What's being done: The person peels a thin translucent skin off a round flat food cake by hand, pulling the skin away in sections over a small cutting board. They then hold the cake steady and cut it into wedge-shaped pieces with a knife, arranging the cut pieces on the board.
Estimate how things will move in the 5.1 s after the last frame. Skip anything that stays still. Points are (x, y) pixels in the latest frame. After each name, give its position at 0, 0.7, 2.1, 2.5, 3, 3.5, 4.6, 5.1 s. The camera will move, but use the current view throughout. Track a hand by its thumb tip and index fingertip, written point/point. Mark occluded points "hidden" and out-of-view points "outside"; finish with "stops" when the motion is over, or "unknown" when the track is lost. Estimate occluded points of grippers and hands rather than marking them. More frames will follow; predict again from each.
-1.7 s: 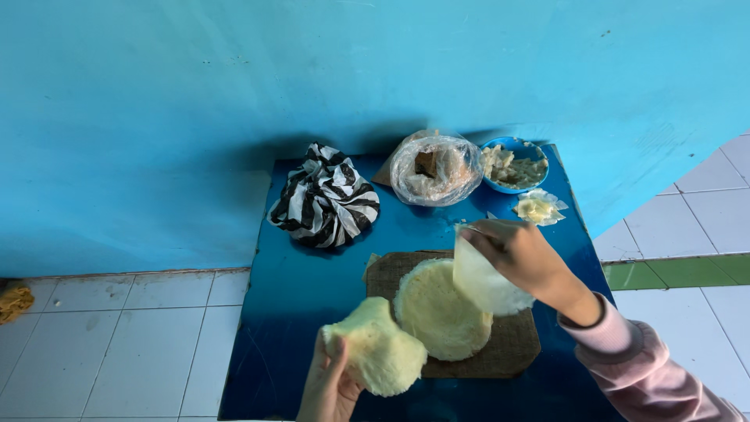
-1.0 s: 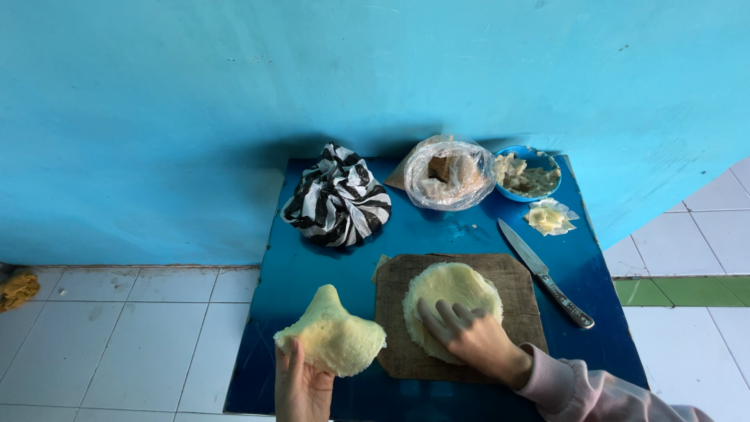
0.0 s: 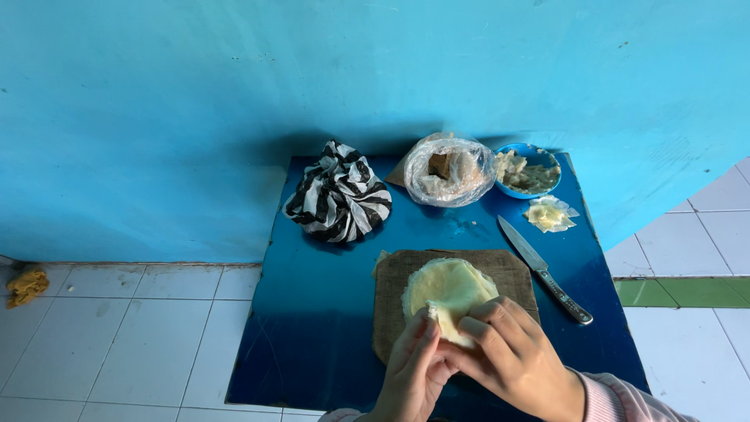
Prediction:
thin pale pastry skins: (451, 322) (441, 293) (431, 311) (438, 312) (434, 295) (435, 374) (339, 402) (343, 398)
thin translucent pastry skin: hidden hidden hidden hidden (459, 279) (479, 293) (457, 299) (456, 302)
left hand: (428, 319)/(454, 300) (430, 318)/(447, 306) (426, 301)/(425, 299) (435, 304)/(432, 297) (407, 331)/(406, 327) (425, 362)/(418, 355) (324, 378)/(320, 368) (306, 381)/(303, 371)
right hand: (445, 359)/(461, 325) (459, 328)/(463, 308) (439, 321)/(431, 312) (445, 292)/(445, 296) (485, 246)/(465, 256) (516, 243)/(491, 248) (447, 307)/(435, 289) (429, 321)/(430, 302)

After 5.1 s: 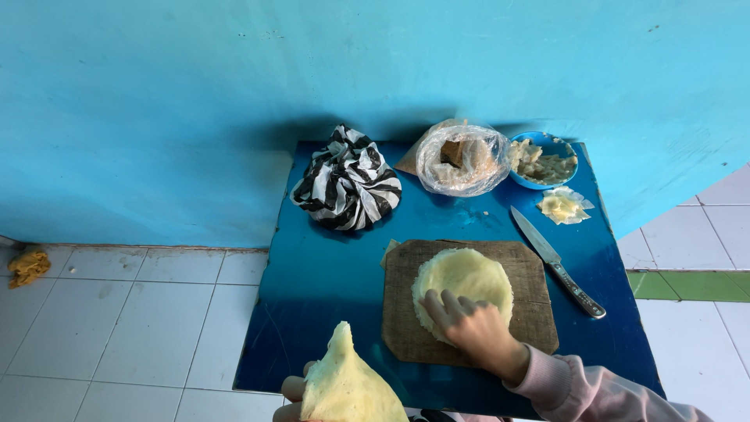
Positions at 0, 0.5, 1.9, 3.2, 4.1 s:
thin pale pastry skins: (348, 384) (354, 385) (429, 334) (460, 282) (473, 294)
left hand: (312, 367)/(309, 358) (296, 373)/(294, 361) (427, 301)/(440, 299) (444, 295)/(453, 267) (452, 307)/(475, 304)
right hand: (434, 310)/(435, 292) (485, 262)/(493, 251) (493, 279)/(475, 273) (465, 299)/(454, 279) (521, 209)/(519, 208)

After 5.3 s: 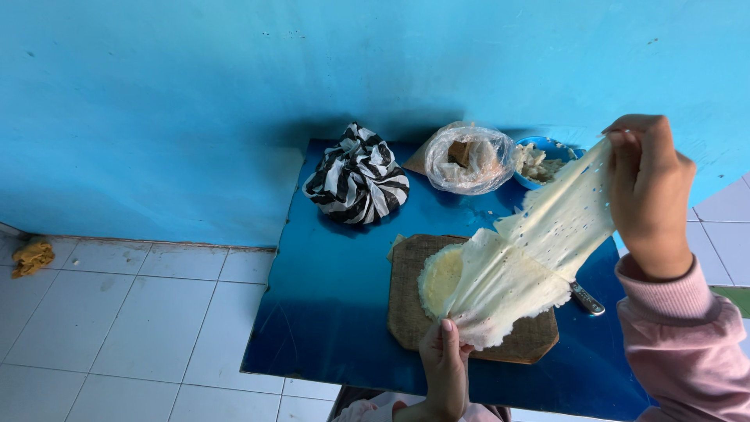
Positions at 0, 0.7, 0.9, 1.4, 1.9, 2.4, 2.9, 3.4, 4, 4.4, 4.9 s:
thin pale pastry skins: (498, 295) (397, 341) (373, 364) (382, 357) (433, 342) (461, 296) (455, 275) (457, 299) stops
thin translucent pastry skin: (565, 213) (581, 159) (533, 259) (464, 292) (465, 283) hidden hidden hidden hidden hidden hidden
left hand: (444, 317)/(470, 314) (371, 357)/(378, 340) (345, 349)/(357, 354) (371, 342)/(385, 346) (422, 309)/(444, 318) (440, 278)/(418, 286) (426, 286)/(435, 278) (422, 320)/(434, 312) (411, 318)/(423, 315) (423, 334)/(422, 305) (445, 269)/(438, 251)
right hand: (621, 128)/(624, 131) (583, 148)/(585, 134) (532, 208)/(531, 199) (473, 248)/(479, 242) (470, 286)/(445, 307) (490, 263)/(482, 263) (491, 309)/(476, 291) (500, 346)/(480, 321) (504, 364)/(484, 337) (479, 360)/(478, 333) (470, 271)/(475, 257)

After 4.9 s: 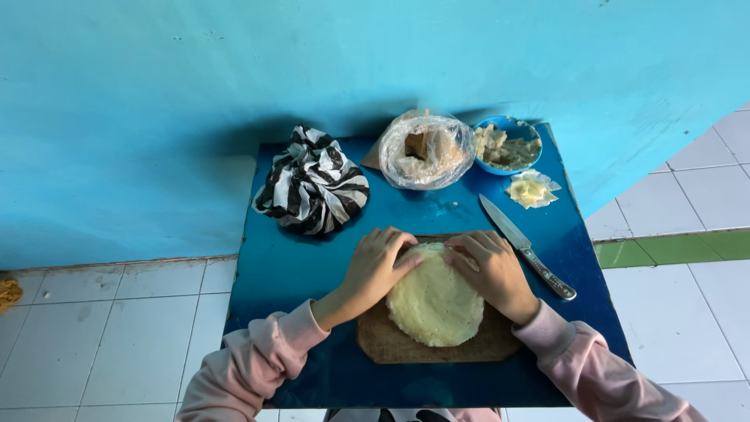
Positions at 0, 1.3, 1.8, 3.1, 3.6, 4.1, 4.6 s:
kitchen knife: (526, 250) (527, 274) (490, 291) (486, 287) (485, 289) (509, 291) (540, 294)
left hand: (422, 260)/(413, 243) (409, 344)/(401, 253) (417, 341)/(413, 262) (441, 346)/(450, 289) (439, 346)/(447, 290) (440, 345)/(444, 289) (444, 343)/(449, 278)
right hand: (447, 259)/(451, 244) (534, 295)/(543, 279) (525, 305)/(505, 289) (510, 327)/(478, 303) (510, 326)/(490, 311) (520, 329)/(515, 314) (568, 325)/(571, 314)

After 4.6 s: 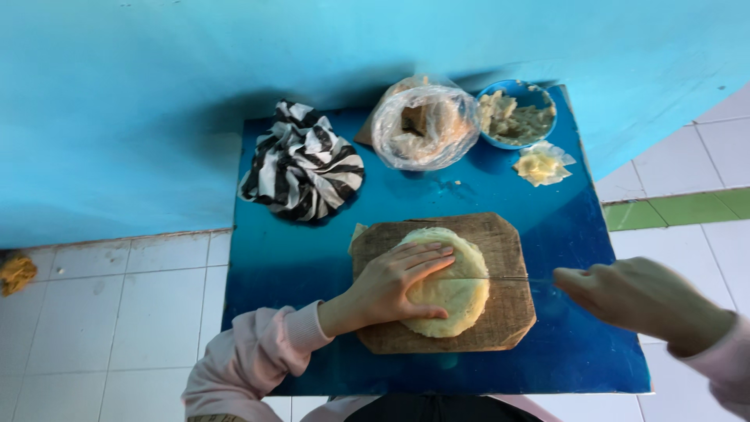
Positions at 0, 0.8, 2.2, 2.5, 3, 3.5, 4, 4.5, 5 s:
kitchen knife: (546, 280) (461, 277) (471, 281) (465, 280) (525, 277) (594, 273) (476, 294) (472, 293) (462, 264)
left hand: (446, 320)/(452, 255) (432, 315)/(413, 218) (439, 314)/(444, 260) (435, 315)/(443, 261) (436, 317)/(441, 261) (433, 294)/(442, 245) (440, 249)/(432, 220) (443, 227)/(434, 213) (451, 232)/(443, 210)
right hand: (574, 296)/(577, 285) (479, 286)/(478, 275) (503, 286)/(489, 274) (492, 285)/(481, 275) (555, 299)/(533, 273) (606, 292)/(621, 283) (503, 308)/(454, 288) (494, 310)/(449, 289) (485, 291)/(442, 263)

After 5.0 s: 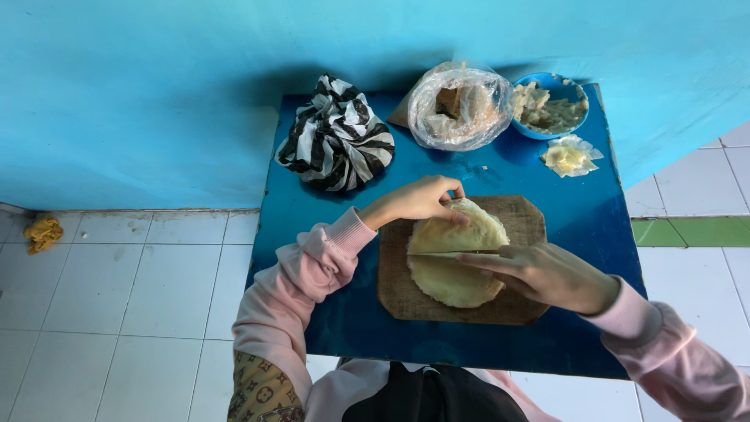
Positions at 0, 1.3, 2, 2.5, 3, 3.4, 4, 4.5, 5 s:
kitchen knife: (478, 256) (532, 258) (566, 205) (535, 177) (514, 266) (499, 312) (514, 222) (494, 234) (489, 247)
stack of thin round pastry skins: (456, 279) (456, 279) (456, 279) (456, 279) (456, 279) (456, 279) (456, 279) (467, 273) (447, 249)
half-round stack of pastry skins: (459, 231) (464, 236) (469, 212) (464, 234) (475, 247) (465, 263) (466, 266) (467, 266) (449, 245)
left hand: (469, 225)/(462, 204) (468, 229)/(463, 211) (471, 211)/(463, 185) (471, 230)/(472, 209) (447, 253)/(450, 243) (442, 284)/(455, 272) (443, 272)/(427, 226) (446, 274)/(436, 243) (443, 221)/(436, 214)
right hand: (499, 284)/(458, 252) (570, 277)/(533, 249) (555, 227)/(568, 234) (494, 235)/(518, 213) (508, 257)/(491, 240) (505, 293)/(482, 276) (503, 238)/(522, 242) (490, 270)/(507, 251) (473, 271)/(493, 279)

